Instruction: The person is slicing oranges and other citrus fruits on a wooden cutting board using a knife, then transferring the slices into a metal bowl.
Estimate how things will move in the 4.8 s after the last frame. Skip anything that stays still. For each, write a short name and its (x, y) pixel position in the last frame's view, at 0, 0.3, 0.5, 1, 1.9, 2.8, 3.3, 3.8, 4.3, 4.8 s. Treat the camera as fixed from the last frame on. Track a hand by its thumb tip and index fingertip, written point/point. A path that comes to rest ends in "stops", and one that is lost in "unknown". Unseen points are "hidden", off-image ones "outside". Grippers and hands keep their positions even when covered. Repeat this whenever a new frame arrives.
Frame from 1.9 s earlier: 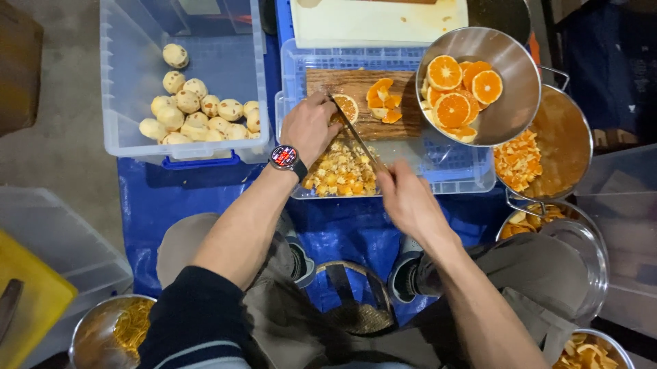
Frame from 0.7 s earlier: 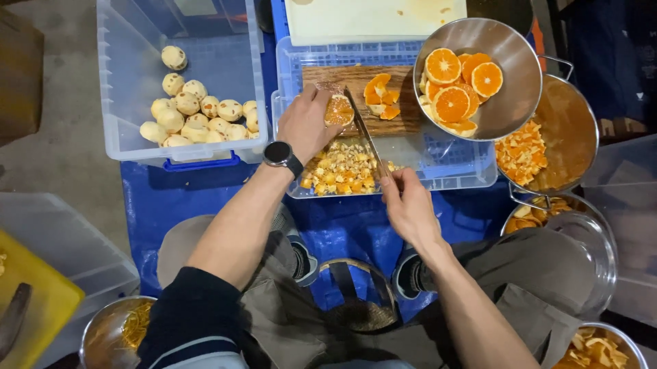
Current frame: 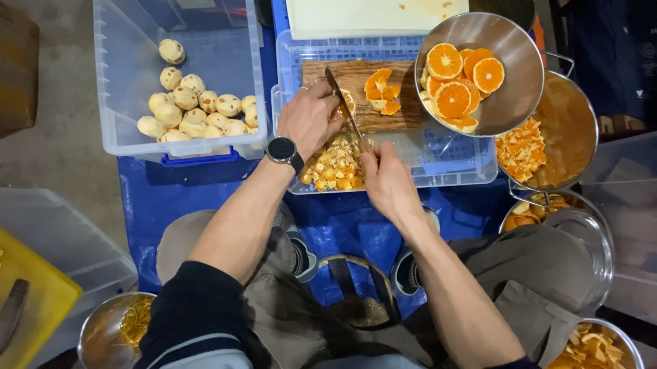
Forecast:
wooden-handled knife: (353, 124) (369, 159) (372, 166) (366, 152) (371, 174) (392, 178) (400, 180) (415, 133) (412, 139) (409, 139)
orange slice: (341, 105) (342, 105) (342, 106) (338, 110) (336, 108) (335, 104) (333, 96) (350, 94) hidden hidden
left hand: (340, 117)/(337, 106) (340, 118)/(337, 106) (341, 119)/(335, 105) (335, 121)/(330, 105) (333, 119)/(328, 108) (338, 118)/(329, 81) (333, 111)/(320, 82) (358, 90)/(341, 62) (385, 81)/(372, 76) (400, 85)/(384, 73)
right hand: (364, 156)/(369, 163) (377, 191)/(381, 197) (382, 200)/(385, 203) (377, 185)/(381, 187) (380, 206)/(384, 207) (413, 217)/(417, 223) (419, 216)/(424, 216) (420, 173)/(429, 168) (419, 174)/(418, 171) (419, 176)/(411, 171)

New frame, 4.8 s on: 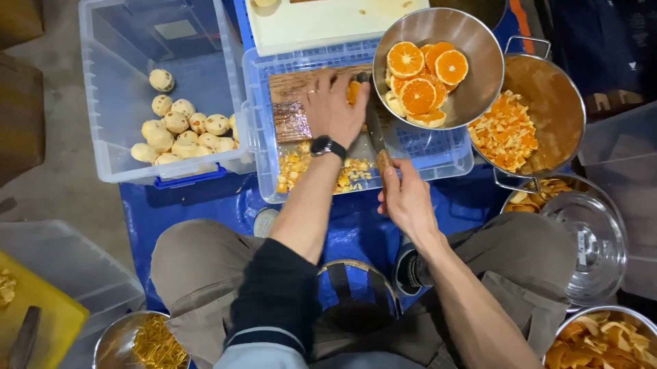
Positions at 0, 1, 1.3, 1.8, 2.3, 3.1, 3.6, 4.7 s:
wooden-handled knife: (377, 135) (363, 140) (371, 134) (561, 127) (582, 140) (378, 158) (374, 158) (562, 145)
bunch of cut orange pieces: (352, 93) (342, 84) (349, 71) (587, 47) hidden hidden hidden hidden
small orange chunk: hidden hidden hidden (367, 112) (367, 112) (331, 111) (340, 105) hidden
left hand: (365, 84)/(350, 75) (348, 79)/(348, 66) (354, 64)/(355, 50) (594, 45)/(589, 42) (585, 68)/(592, 65) (341, 127)/(323, 101) (337, 118)/(330, 97) (534, 97)/(537, 77)
right hand: (388, 170)/(384, 166) (375, 166)/(367, 164) (384, 162)/(374, 157) (561, 163)/(542, 157) (581, 178)/(563, 174) (401, 187)/(394, 188) (396, 186)/(386, 190) (565, 182)/(569, 183)

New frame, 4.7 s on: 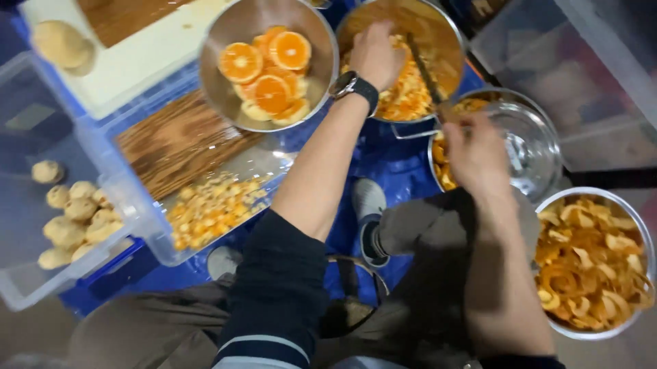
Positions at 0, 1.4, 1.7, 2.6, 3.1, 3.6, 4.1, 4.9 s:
wooden-handled knife: (435, 92) (286, 122) (248, 171) (197, 174) (241, 198) (207, 190) (206, 197) (246, 184)
orange slice: (270, 93) (204, 115) (186, 155) (185, 148) (186, 149) (188, 148) stops
left hand: (398, 49)/(393, 28) (198, 113)/(182, 91) (185, 152)/(171, 142) (191, 160)/(182, 147) (194, 160)/(183, 149) (195, 164)/(184, 156) (196, 166)/(184, 158) (194, 170)/(177, 142)
right hand: (450, 128)/(458, 125) (325, 165)/(316, 156) (283, 198)/(281, 191) (222, 200)/(227, 180) (270, 231)/(273, 211) (229, 216)/(239, 199) (223, 224)/(236, 209) (271, 214)/(275, 198)

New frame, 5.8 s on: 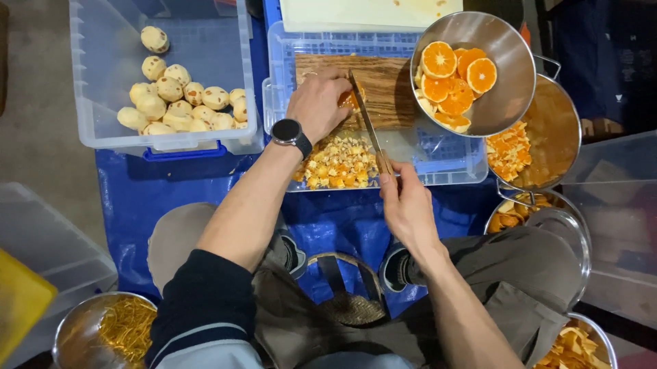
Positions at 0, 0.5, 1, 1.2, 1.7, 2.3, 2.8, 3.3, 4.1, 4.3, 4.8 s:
wooden-handled knife: (374, 136) (373, 144) (375, 143) (373, 139) (358, 126) (369, 149) (412, 131) (413, 147) (413, 145) (396, 150) (381, 138)
orange slice: (351, 97) (351, 100) (351, 97) (355, 97) (355, 95) (355, 96) (356, 94) (364, 94) (377, 93) stops
orange slice: (438, 59) (438, 59) (438, 59) (438, 59) (438, 59) (438, 59) (438, 59) (438, 59) (456, 27) (362, 78) (337, 99)
left hand: (341, 114)/(340, 92) (344, 106)/(345, 95) (342, 114)/(341, 97) (342, 114)/(338, 100) (344, 109)/(337, 98) (334, 110)/(336, 93) (354, 118)/(349, 87) (411, 64)/(442, 33) (443, 31)/(454, 8) (354, 79)/(348, 54) (323, 100)/(319, 81)
right hand: (385, 164)/(386, 158) (384, 178)/(385, 175) (387, 179)/(386, 173) (384, 177)/(384, 172) (365, 158)/(366, 153) (381, 187)/(383, 177) (425, 178)/(427, 168) (429, 185)/(426, 173) (427, 183)/(425, 172) (413, 183)/(410, 177) (399, 176)/(395, 169)

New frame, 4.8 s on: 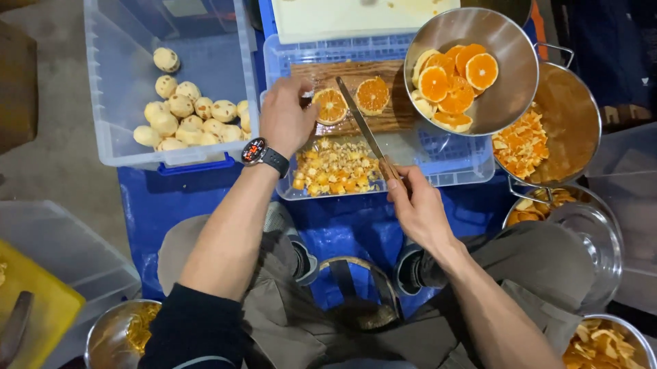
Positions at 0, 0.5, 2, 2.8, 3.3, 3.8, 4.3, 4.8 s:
wooden-handled knife: (373, 144) (359, 139) (350, 145) (374, 176) (382, 165) (377, 147) (361, 150) (356, 141)
left hand: (315, 107)/(310, 90) (331, 119)/(328, 105) (325, 118)/(317, 108) (306, 124)/(325, 86) (323, 133)/(314, 85) (333, 129)/(324, 88) (336, 124)/(330, 103) (337, 122)/(331, 106)
right hand: (392, 181)/(389, 174) (375, 174)/(379, 167) (363, 178)/(370, 174) (396, 213)/(399, 210) (397, 202)/(398, 199) (389, 186)/(390, 182) (374, 190)/(377, 184) (361, 177)/(365, 174)

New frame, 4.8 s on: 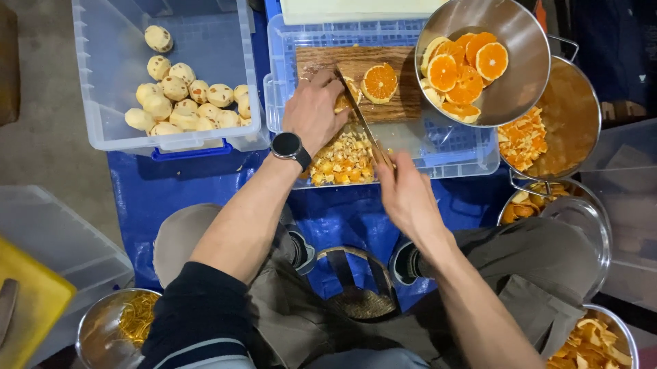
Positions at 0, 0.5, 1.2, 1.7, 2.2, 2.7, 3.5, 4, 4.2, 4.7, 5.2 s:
wooden-handled knife: (366, 130) (371, 138) (361, 134) (370, 162) (390, 140) (420, 131) (405, 136) (394, 133) (393, 134) (392, 131) (434, 120)
orange slice: (380, 83) (380, 83) (380, 83) (380, 83) (380, 83) (380, 83) (382, 78) (384, 74) (384, 73) (375, 71) (420, 42)
left hand: (345, 110)/(339, 94) (342, 114)/(338, 89) (332, 113)/(328, 98) (331, 110)/(328, 97) (336, 114)/(326, 78) (354, 82)/(345, 62) (394, 73)/(386, 62) (383, 61)/(382, 56) (394, 66)/(385, 63) (380, 62)/(383, 57) (429, 32)/(431, 27)
right hand: (371, 167)/(374, 165) (384, 174)/(384, 171) (376, 166)/(378, 161) (388, 201)/(388, 197) (401, 181)/(403, 176) (426, 173)/(431, 166) (414, 171)/(405, 167) (404, 166)/(393, 161) (402, 166)/(391, 161) (405, 164)/(392, 161) (444, 160)/(429, 149)

